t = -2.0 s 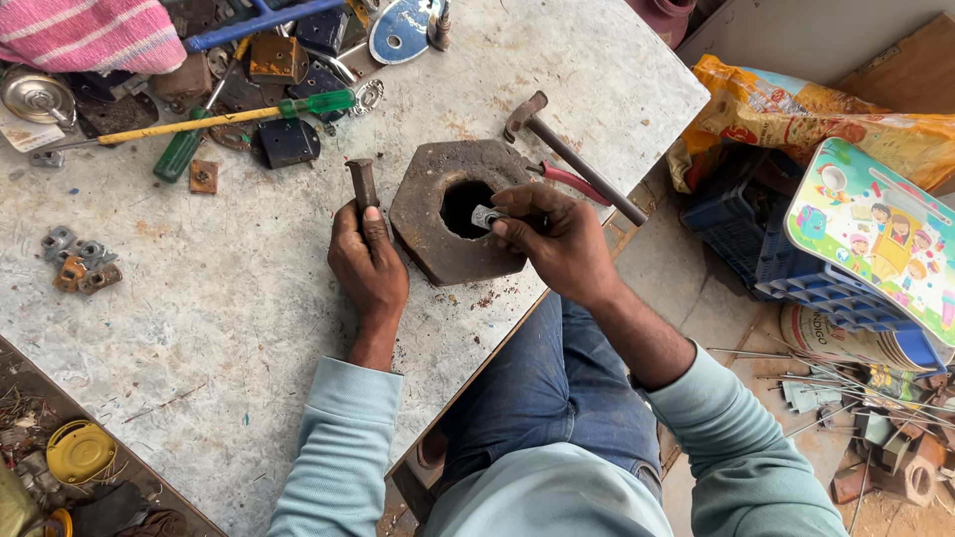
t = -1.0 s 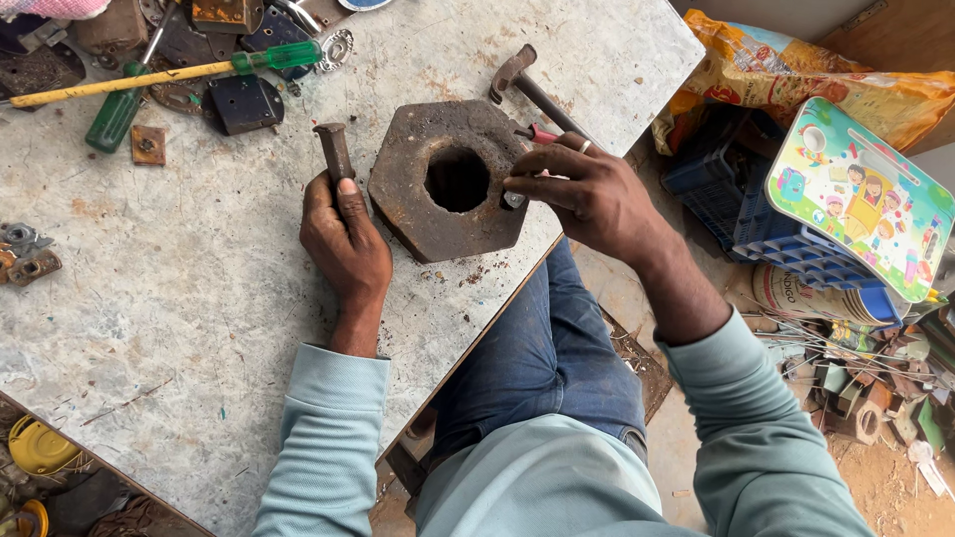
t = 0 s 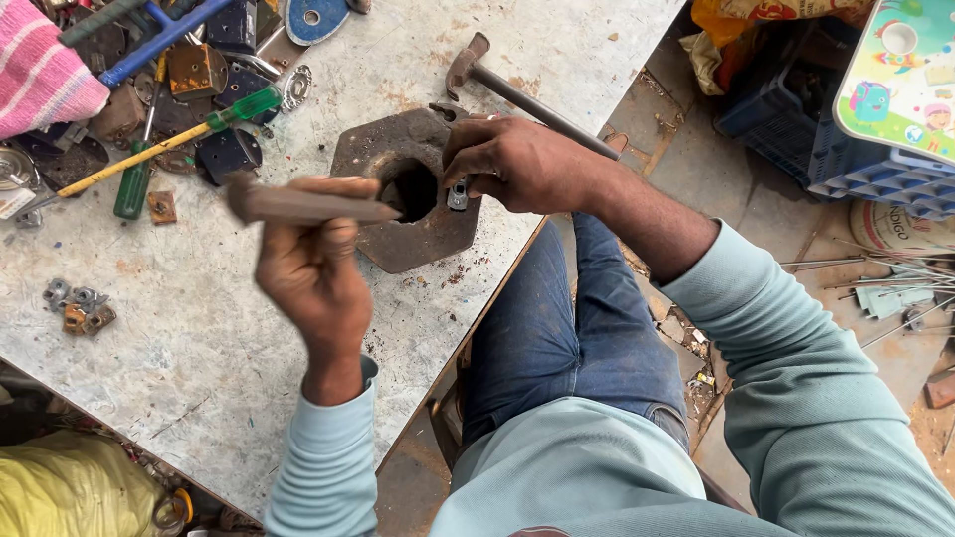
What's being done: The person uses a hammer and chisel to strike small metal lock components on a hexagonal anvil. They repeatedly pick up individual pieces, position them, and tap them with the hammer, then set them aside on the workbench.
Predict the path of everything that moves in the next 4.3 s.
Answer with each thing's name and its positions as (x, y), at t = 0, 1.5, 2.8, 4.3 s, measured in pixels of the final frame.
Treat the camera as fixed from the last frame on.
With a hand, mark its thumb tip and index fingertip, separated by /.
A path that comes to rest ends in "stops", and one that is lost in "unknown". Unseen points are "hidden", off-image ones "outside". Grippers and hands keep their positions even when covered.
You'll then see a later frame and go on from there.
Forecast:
steel chisel: (310, 204) (410, 185) (420, 193) (209, 261)
claw hammer: (522, 100) (522, 100) (581, 53) (471, 89)
left hand: (344, 219)/(342, 192) (450, 195)/(435, 171) (458, 209)/(442, 193) (198, 270)/(229, 247)
right hand: (466, 198)/(443, 186) (470, 197)/(452, 182) (628, 120)/(606, 74) (497, 145)/(488, 118)

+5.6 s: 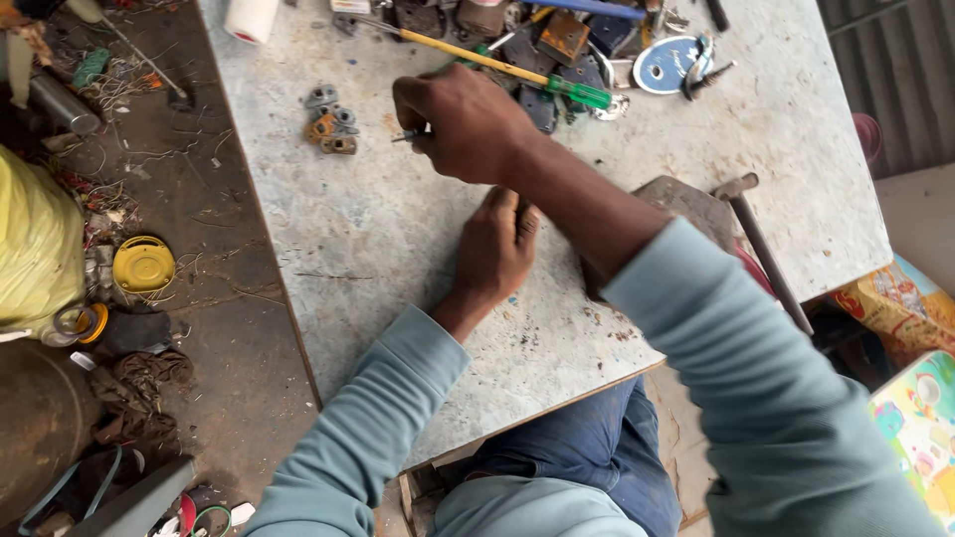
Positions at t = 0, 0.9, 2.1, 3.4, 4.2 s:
steel chisel: (521, 209) (564, 188) (561, 192) (552, 206) (553, 187)
small silver lock component: (413, 137) (346, 97) stops
small silver lock component: hidden hidden (485, 96) hidden (701, 278)
left hand: (532, 210)/(527, 190) (566, 214)/(552, 180) (559, 220)/(548, 184) (556, 226)/(547, 193) (560, 210)/(549, 181)
right hand: (422, 138)/(423, 121) outside (504, 112)/(486, 75) (724, 297)/(708, 283) (703, 283)/(701, 263)

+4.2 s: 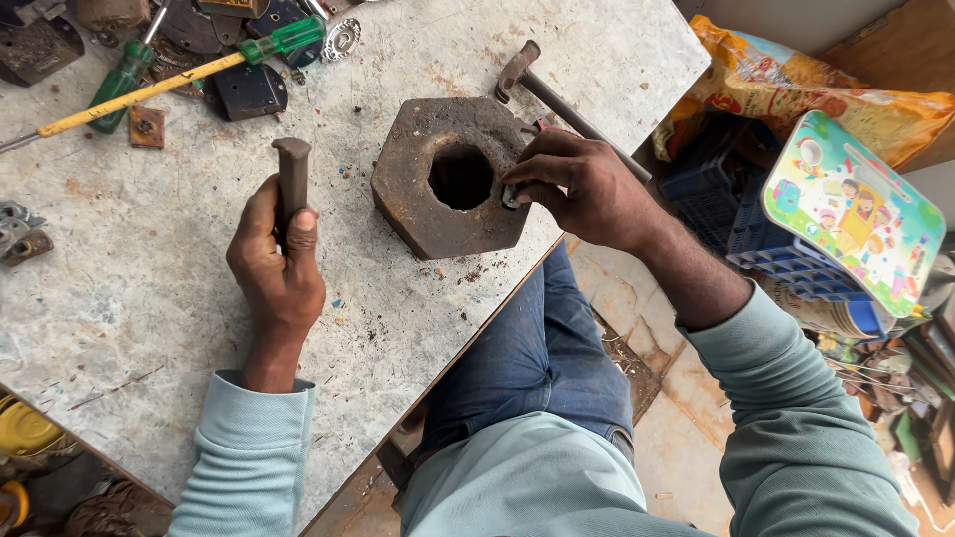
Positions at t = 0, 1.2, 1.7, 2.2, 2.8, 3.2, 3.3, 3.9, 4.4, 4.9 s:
steel chisel: (293, 185) (471, 155) (482, 162) (490, 166) (510, 170) (530, 177) (520, 185) (532, 178) (436, 136) (432, 134)
claw hammer: (561, 107) (561, 107) (561, 107) (550, 96) (614, 67) (920, 158) (661, 187) (802, 151) (570, 114) (587, 114)
left hand: (309, 211)/(293, 176) (498, 177)/(485, 138) (509, 186)/(478, 132) (519, 188)/(510, 162) (525, 194)/(522, 167) (527, 205)/(531, 154) (525, 202)/(528, 153) (528, 205)/(521, 161) (460, 160)/(455, 128) (456, 162)/(451, 131)
right hand: (517, 199)/(503, 179) (497, 193)/(495, 172) (497, 191)/(495, 169) (566, 135)/(566, 103) (632, 127)/(628, 98) (779, 238)/(795, 184) (709, 231)/(709, 184) (775, 223)/(779, 154) (580, 150)/(591, 136) (493, 201)/(491, 180)

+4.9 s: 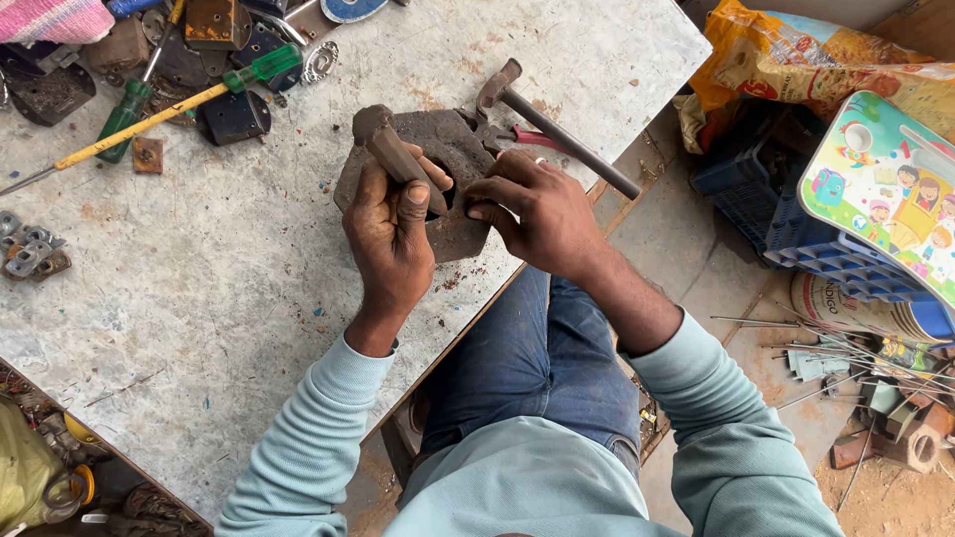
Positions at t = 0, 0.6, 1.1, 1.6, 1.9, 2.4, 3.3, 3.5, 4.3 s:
steel chisel: (398, 158) (282, 184) (356, 223) (417, 220) (415, 220) (231, 248) (240, 214) (260, 217) (294, 202)
small silver lock component: (469, 206) (487, 205) (469, 227) (474, 221) (468, 220) (491, 206) (3, 245) outside outside
left hand: (420, 183)/(421, 152) (282, 195)/(304, 169) (384, 245)/(383, 209) (454, 233)/(439, 200) (457, 225)/(443, 205) (234, 256)/(231, 230) (248, 211)/(233, 189) (265, 207)/(249, 188) (313, 188)/(278, 188)
right hand: (479, 214)/(475, 194) (501, 212)/(498, 191) (484, 222)/(470, 206) (480, 219)/(466, 203) (480, 220)/(468, 203) (505, 199)/(487, 190) (76, 204)/(50, 185) (78, 195)/(68, 196) (48, 120)/(3, 117)

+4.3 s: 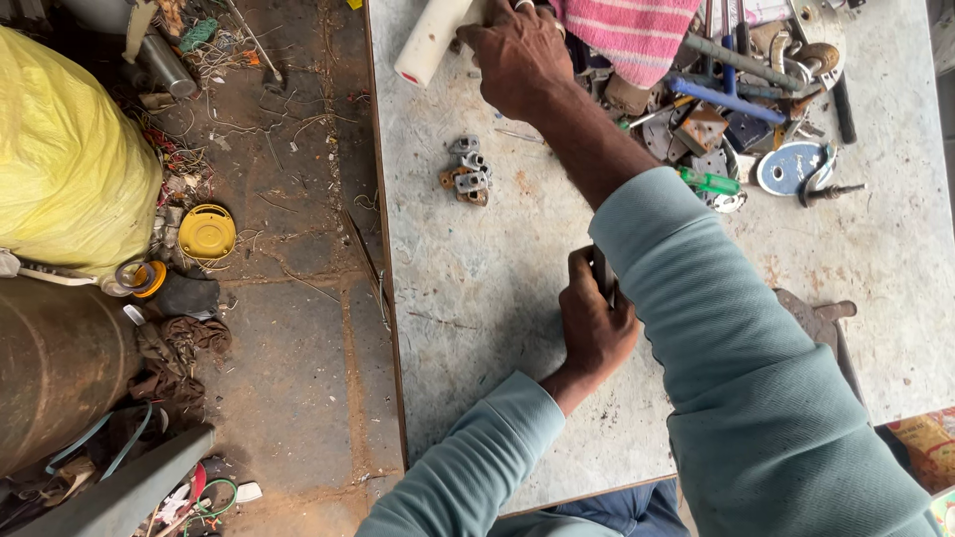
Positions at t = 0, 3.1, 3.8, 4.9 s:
left hand: (629, 280)/(603, 256) (643, 300)/(617, 284) (635, 298)/(607, 280) (624, 290)/(597, 273)

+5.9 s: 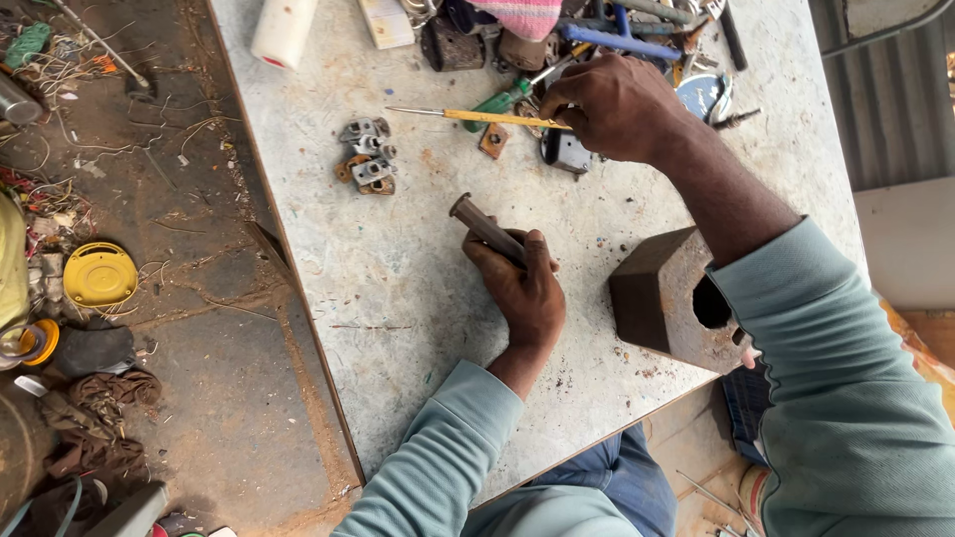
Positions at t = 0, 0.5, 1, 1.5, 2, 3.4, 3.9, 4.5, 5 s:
steel chisel: (491, 231) (475, 227) (468, 217) (467, 221) (485, 222) (363, 168) (121, 131) (66, 85) (91, 89)
left hand: (535, 235)/(496, 219) (513, 235)/(493, 226) (500, 226)/(480, 217) (493, 229)/(470, 214) (511, 229)/(479, 220) (369, 163)/(327, 126) (135, 122)/(62, 84) (74, 70)/(53, 40) (96, 74)/(62, 59)
right hand: (555, 113)/(543, 110) (672, 172)/(668, 158) (768, 317)/(774, 305) (718, 336)/(725, 326) (704, 327)/(710, 323) (658, 375)/(668, 357) (598, 322)/(593, 297) (378, 82)/(326, 38) (381, 57)/(353, 27)

